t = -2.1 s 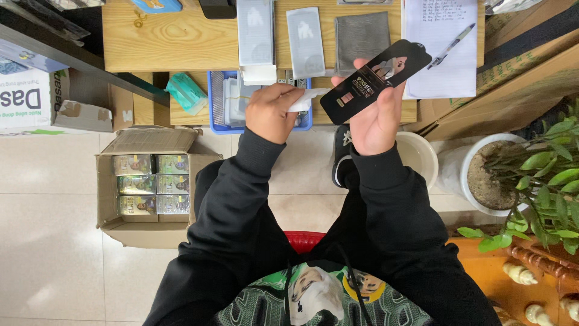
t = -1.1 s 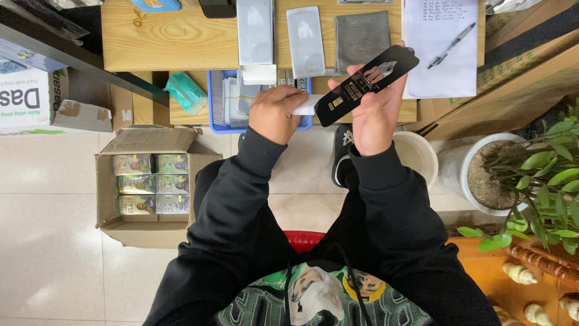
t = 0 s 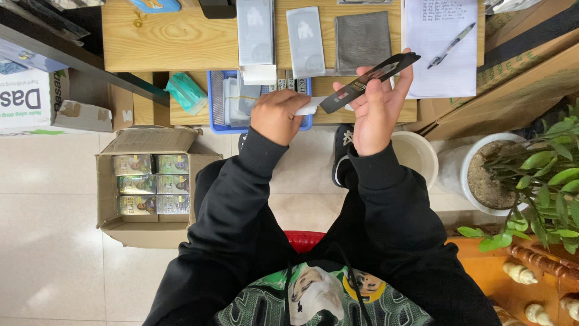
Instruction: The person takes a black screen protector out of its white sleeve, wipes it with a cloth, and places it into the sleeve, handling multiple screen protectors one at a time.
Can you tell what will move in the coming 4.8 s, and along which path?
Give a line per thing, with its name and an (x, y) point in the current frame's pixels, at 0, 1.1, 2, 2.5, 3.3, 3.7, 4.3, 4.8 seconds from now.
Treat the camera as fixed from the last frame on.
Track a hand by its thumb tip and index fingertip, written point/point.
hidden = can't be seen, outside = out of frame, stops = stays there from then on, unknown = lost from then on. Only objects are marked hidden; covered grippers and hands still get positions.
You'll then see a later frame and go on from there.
black screen protector: (369, 82) (367, 82) (345, 68) (329, 78) hidden hidden hidden hidden
white sleeve: (309, 106) (314, 106) (314, 109) (310, 120) (312, 122) (297, 93) (318, 89) (310, 85)
left hand: (298, 111)/(308, 99) (303, 107)/(319, 97) (306, 98)/(306, 99) (303, 91)/(303, 92) (320, 106)/(312, 98) (281, 85)/(272, 77) (309, 95)/(285, 87) (289, 84)/(284, 78)
right hand: (375, 80)/(405, 54) (364, 77)/(423, 56) (335, 88)/(373, 55) (336, 88)/(343, 66) (319, 101)/(320, 88) (315, 117)/(319, 117) (317, 92)/(347, 89) (328, 85)/(332, 83)

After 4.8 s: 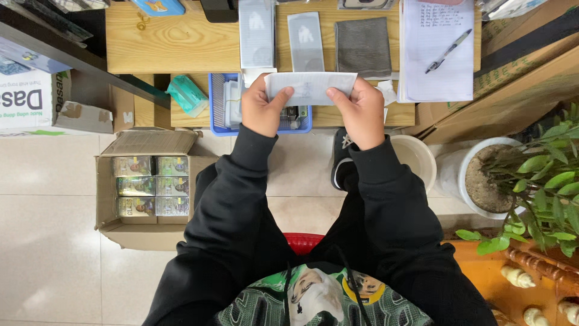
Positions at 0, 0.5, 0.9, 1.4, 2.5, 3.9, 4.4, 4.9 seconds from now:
white sleeve: (310, 88) (298, 86) (313, 88) (316, 91) (279, 71) (256, 34) stops
white sleeve: (306, 44) (306, 44) (306, 44) (306, 44) (306, 44) (306, 44) (305, 45) (286, 61)
left hand: (289, 87)/(285, 81) (280, 85)/(276, 67) (291, 88)/(291, 81) (305, 98)/(288, 90) (273, 79)/(272, 77) (272, 72)/(261, 40) (279, 69)/(271, 48) (279, 61)/(263, 43)
right hand: (328, 88)/(333, 86) (312, 108)/(347, 53) (325, 88)/(334, 83) (314, 95)/(341, 85) (296, 110)/(292, 97) (352, 69)/(351, 68) (311, 66)/(319, 67) (297, 89)/(296, 91)

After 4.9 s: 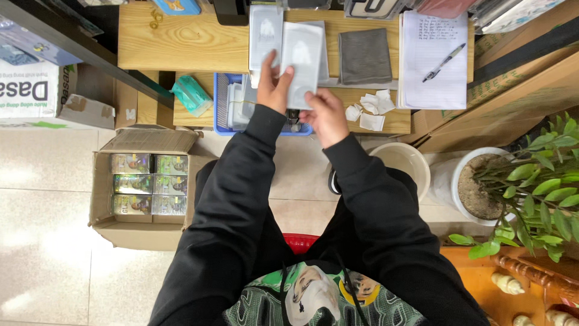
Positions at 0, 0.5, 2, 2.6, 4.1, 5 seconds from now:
white sleeve: (300, 66) (289, 94) (343, 130) (349, 148) (313, 126) (279, 108)
black screen protector: hidden hidden (351, 98) (364, 104) (318, 125) (287, 99)
left hand: (290, 68)/(275, 51) (269, 86)/(286, 62) (324, 120)/(356, 133) (334, 137)/(366, 149) (297, 104)/(337, 112) (263, 78)/(306, 78)
right hand: (306, 95)/(305, 97) (310, 122)/(309, 125) (368, 96)/(363, 98) (384, 83)/(371, 79) (344, 111)/(342, 74) (284, 172)/(268, 141)

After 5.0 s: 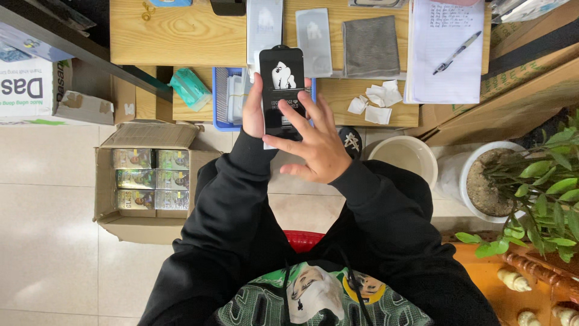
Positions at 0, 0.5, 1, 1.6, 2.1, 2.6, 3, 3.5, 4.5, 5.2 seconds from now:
white sleeve: (273, 107) (313, 127) (270, 108) (308, 130) (308, 127) (306, 120) (286, 104) (257, 92) (264, 96) (264, 97)
black screen protector: (283, 93) (319, 122) (288, 94) (315, 126) (314, 122) (310, 112) (288, 94) (255, 75) (261, 79) (278, 86)
left hand: (256, 70)/(304, 69) (306, 102)/(335, 105) (260, 71)/(309, 73) (305, 97)/(336, 124) (306, 98)/(329, 117) (288, 87)/(321, 90) (267, 73)/(300, 66) (222, 64)/(268, 49) (226, 65)/(276, 55) (256, 69)/(273, 57)
right hand: (280, 173)/(262, 140) (336, 111)/(337, 67) (280, 172)/(262, 142) (327, 126)/(314, 86) (320, 122)/(320, 77) (328, 117)/(340, 66) (318, 131)/(310, 87) (312, 140)/(289, 117) (311, 148)/(296, 110) (299, 170)/(282, 134)

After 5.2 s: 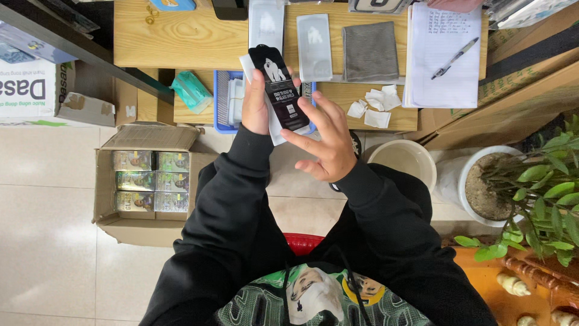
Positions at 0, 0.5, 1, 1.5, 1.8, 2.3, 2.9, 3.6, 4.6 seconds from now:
white sleeve: (265, 99) (295, 116) (311, 121) (307, 117) (290, 109) (298, 113) stops
black screen protector: (279, 88) (310, 107) (324, 121) (334, 112) (349, 112) (347, 116) stops
left hand: (257, 71)/(274, 60) (301, 102)/(295, 60) (338, 148)/(320, 72) (334, 128)/(310, 65) (305, 99)/(283, 62) (322, 115)/(306, 68) (320, 111)/(305, 69) (319, 109)/(305, 70) (321, 116)/(308, 71)
right hand: (299, 171)/(282, 135) (324, 137)/(301, 107) (345, 110)/(333, 77) (343, 101)/(340, 66) (383, 82)/(336, 69) (382, 91)/(331, 72) (381, 85)/(332, 71) (381, 82)/(330, 71) (380, 90)/(333, 72)

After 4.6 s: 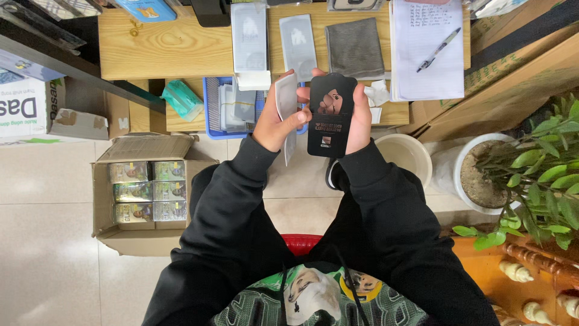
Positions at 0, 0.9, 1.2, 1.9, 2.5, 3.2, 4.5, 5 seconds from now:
white sleeve: (287, 116) (283, 113) (290, 108) (295, 107) (296, 106) (294, 98) (301, 106) (306, 113)
black screen protector: (331, 115) (327, 114) (340, 106) (341, 109) (340, 110) (365, 83) (346, 88) (344, 91)
left hand: (306, 116)/(291, 72) (304, 106)/(289, 72) (286, 98)/(292, 102) (292, 106)/(300, 97) (287, 108)/(299, 98) (284, 100)/(287, 93) (292, 113)/(299, 101) (311, 115)/(314, 105)
right hand: (361, 87)/(315, 72) (353, 77)/(311, 72) (370, 71)/(331, 61) (366, 88)/(339, 63) (369, 81)/(338, 60) (415, 71)/(409, 45) (384, 69)/(382, 61) (365, 72)/(383, 60)

